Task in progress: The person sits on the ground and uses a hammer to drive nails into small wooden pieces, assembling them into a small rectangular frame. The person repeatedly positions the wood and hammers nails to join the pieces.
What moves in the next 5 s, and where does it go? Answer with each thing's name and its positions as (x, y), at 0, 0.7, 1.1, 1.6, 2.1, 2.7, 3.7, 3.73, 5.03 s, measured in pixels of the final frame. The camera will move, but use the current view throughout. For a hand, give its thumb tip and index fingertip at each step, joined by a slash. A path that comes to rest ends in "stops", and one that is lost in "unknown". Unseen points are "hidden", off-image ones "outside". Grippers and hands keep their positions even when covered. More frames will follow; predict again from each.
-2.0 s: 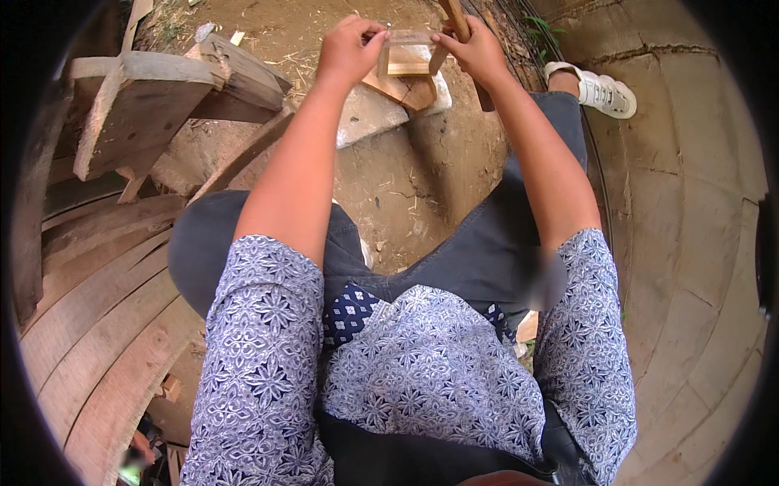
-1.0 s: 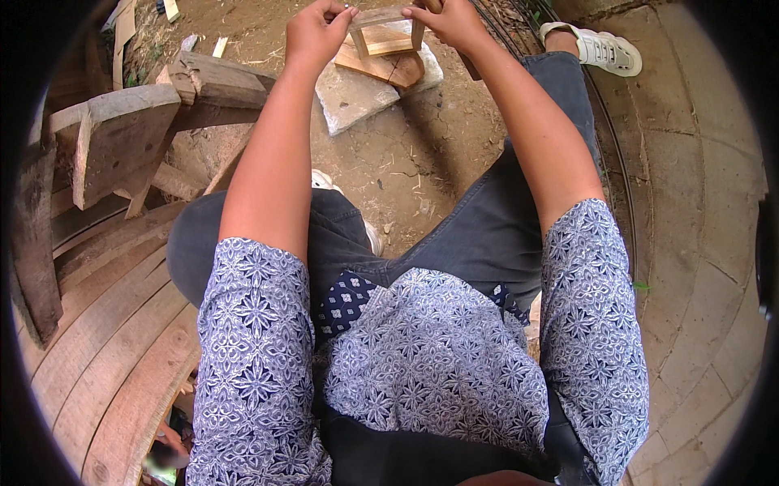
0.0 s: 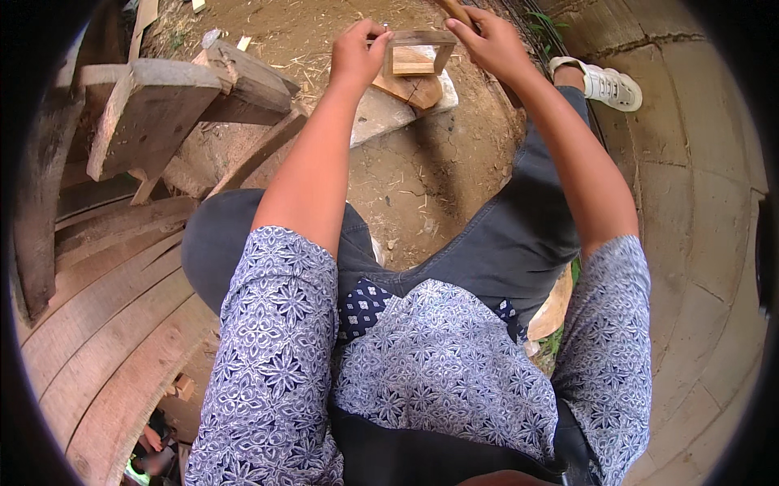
claw hammer with wooden handle: (460, 16) (456, 36) (468, 33) (449, 56) (469, 39) (468, 27) stops
left hand: (390, 34)/(383, 32) (391, 34)/(383, 34) (390, 35)/(382, 33) (392, 35)/(383, 33) (397, 36)/(387, 32) (407, 49)/(393, 29) (401, 52)/(386, 30) (398, 52)/(385, 32) (391, 51)/(384, 35)
right hand: (445, 27)/(452, 25) (452, 57)/(456, 47) (452, 51)/(456, 40) (441, 65)/(448, 60) (449, 47)/(456, 49) (448, 21)/(460, 20) (446, 25)/(456, 23) stops

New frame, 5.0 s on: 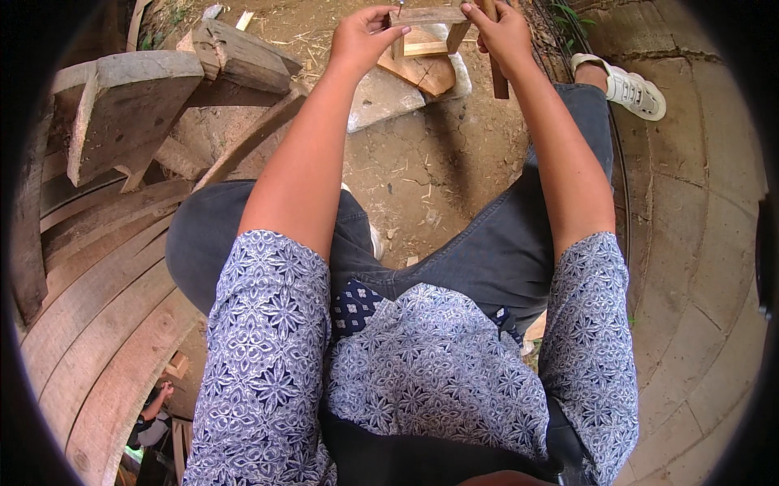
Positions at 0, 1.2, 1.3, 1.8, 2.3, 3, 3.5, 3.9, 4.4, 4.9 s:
claw hammer with wooden handle: (489, 15) (500, 13) (462, 44) outside (471, 19) (506, 31) (468, 44) (468, 35) (542, 13) (475, 40)
left hand: (402, 32)/(396, 14) (413, 28)/(400, 11) (416, 27)/(404, 10) (407, 31)/(395, 15) (413, 29)/(402, 13) (417, 31)/(406, 16) stops
right hand: (467, 6)/(473, 10) (468, 39)/(476, 18) (456, 57)/(463, 37) (476, 18)/(480, 1) (475, 35)/(480, 24) (486, 40)/(484, 31) (467, 52)/(472, 32) (473, 49)/(478, 25) (488, 32)/(496, 22) (472, 52)/(482, 43)

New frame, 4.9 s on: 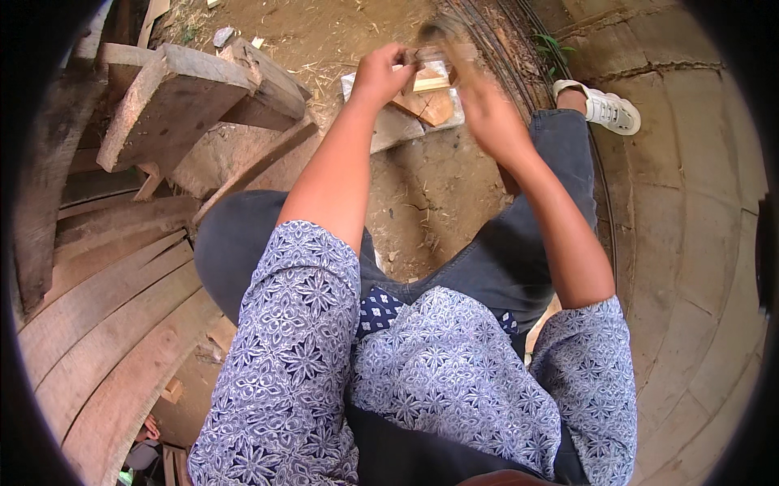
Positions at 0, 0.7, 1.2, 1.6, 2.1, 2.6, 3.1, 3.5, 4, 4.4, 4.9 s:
claw hammer with wooden handle: (467, 75) (508, 80) (500, 65) (542, 72) (476, 80) (470, 84) (484, 83) (519, 52) (483, 25) (503, 64) (493, 35)
small rectangular wooden frame: (432, 69) (433, 69) (432, 69) (432, 70) (424, 79) (418, 76) (404, 75) (412, 79) (418, 79) (428, 82) (421, 79)
left hand: (415, 66)/(402, 52) (427, 69)/(412, 55) (431, 70)/(416, 68) (431, 70)/(416, 62) (419, 58)/(396, 42) (405, 61)/(399, 52) (397, 53)/(386, 42) (417, 62)/(408, 47) (427, 71)/(422, 54) (433, 76)/(430, 58) (426, 76)/(427, 58)
right hand: (466, 86)/(473, 77) (493, 89)/(489, 84) (477, 83)/(477, 67) (522, 73)/(516, 67) (454, 75)/(462, 77) (452, 77)/(450, 80) (480, 87)/(477, 77) (513, 63)/(516, 36) (492, 48)/(485, 26) (507, 72)/(500, 50) (519, 59)/(508, 49)

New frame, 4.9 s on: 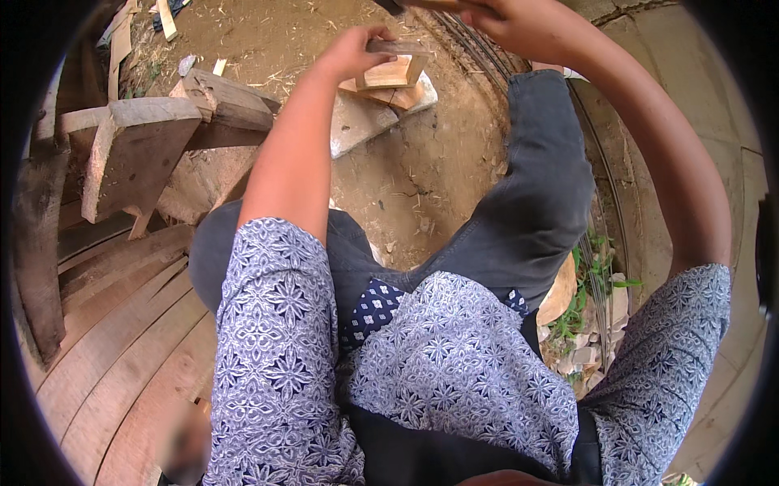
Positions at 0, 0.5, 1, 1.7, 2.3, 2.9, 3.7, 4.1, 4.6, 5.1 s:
claw hammer with wooden handle: (448, 6) (461, 29) (426, 22) (505, 46) (421, 108) (423, 82) (420, 89) (413, 96) (417, 97) (463, 77)
small rectangular wooden frame: (392, 66) (400, 69) (394, 68) (389, 59) (382, 80) (373, 76) (373, 76) (372, 79) (377, 78) (372, 54)
left hand: (397, 61)/(395, 44) (399, 66)/(401, 48) (397, 68)/(399, 50) (393, 45)/(375, 35) (379, 76)/(369, 57) (379, 72)/(370, 56) (377, 74)/(366, 56) (378, 74)/(369, 57) (379, 75)/(370, 58) (359, 45)/(347, 33)
right hand: (479, 25)/(468, 17) (483, 39)/(475, 31) (464, 28)/(451, 26) (503, 57)/(497, 37) (416, 115)/(421, 96) (418, 94)/(424, 73) (417, 104)/(421, 82) (412, 105)/(417, 83) (414, 102)/(420, 83) (457, 76)/(459, 66)

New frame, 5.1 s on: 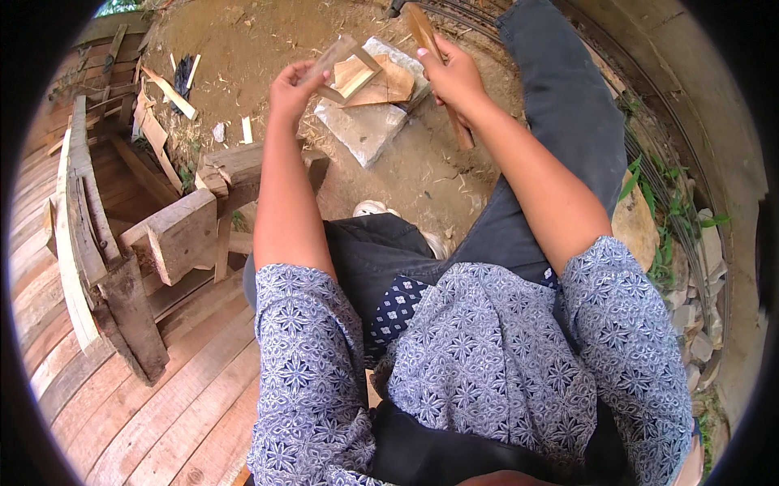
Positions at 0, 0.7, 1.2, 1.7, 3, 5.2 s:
claw hammer with wooden handle: (430, 49) (400, 53) (378, 16) outside (385, 15) (397, 31)
small rectangular wooden frame: (344, 69) (352, 72) (355, 72) (353, 73) (359, 70) (367, 69)
left hand: (326, 69)/(314, 62) (347, 66)/(330, 61) (357, 64)/(338, 60) (355, 67)/(339, 62) (361, 62)/(344, 57) (348, 40)/(342, 25)
right hand: (418, 53)/(425, 39) (394, 66)/(390, 42) (378, 33)/(370, 3) (369, 31)/outside (387, 44)/(379, 7) (366, 60)/(380, 43)

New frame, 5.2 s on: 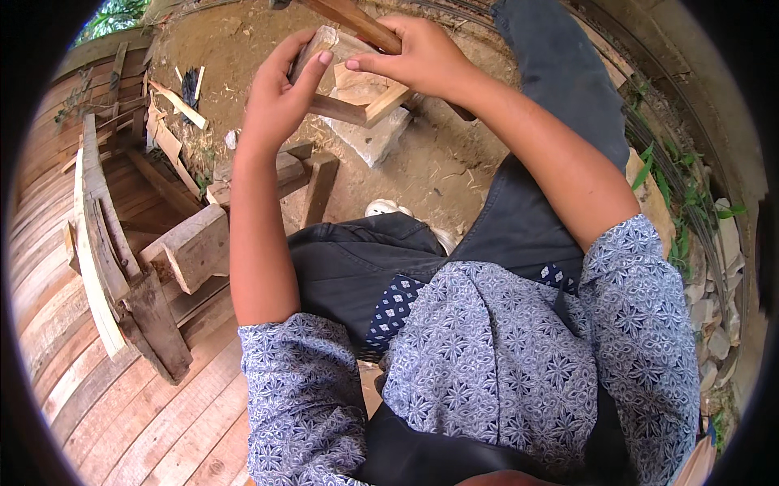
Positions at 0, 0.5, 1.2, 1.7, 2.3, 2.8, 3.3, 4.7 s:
claw hammer with wooden handle: (377, 35) (382, 46) (381, 49) (381, 51) (422, 41) (389, 56) (366, 53) (451, 3)
small rectangular wooden frame: (353, 78) (359, 104) (368, 104) (367, 104) (338, 76) (350, 84) (349, 80) (381, 69)
left hand: (328, 53)/(322, 37) (330, 62)/(337, 53) (348, 60)/(345, 65) (351, 66)/(334, 66) (333, 74)/(314, 69) (342, 71)/(329, 75) (348, 71)/(334, 72) (325, 51)/(325, 38)
right hand: (349, 70)/(364, 49) (348, 75)/(344, 60) (352, 80)/(366, 67) (352, 81)/(366, 65) (392, 48)/(405, 49) (393, 67)/(385, 42) (376, 61)/(359, 37) (409, 27)/(424, 2)

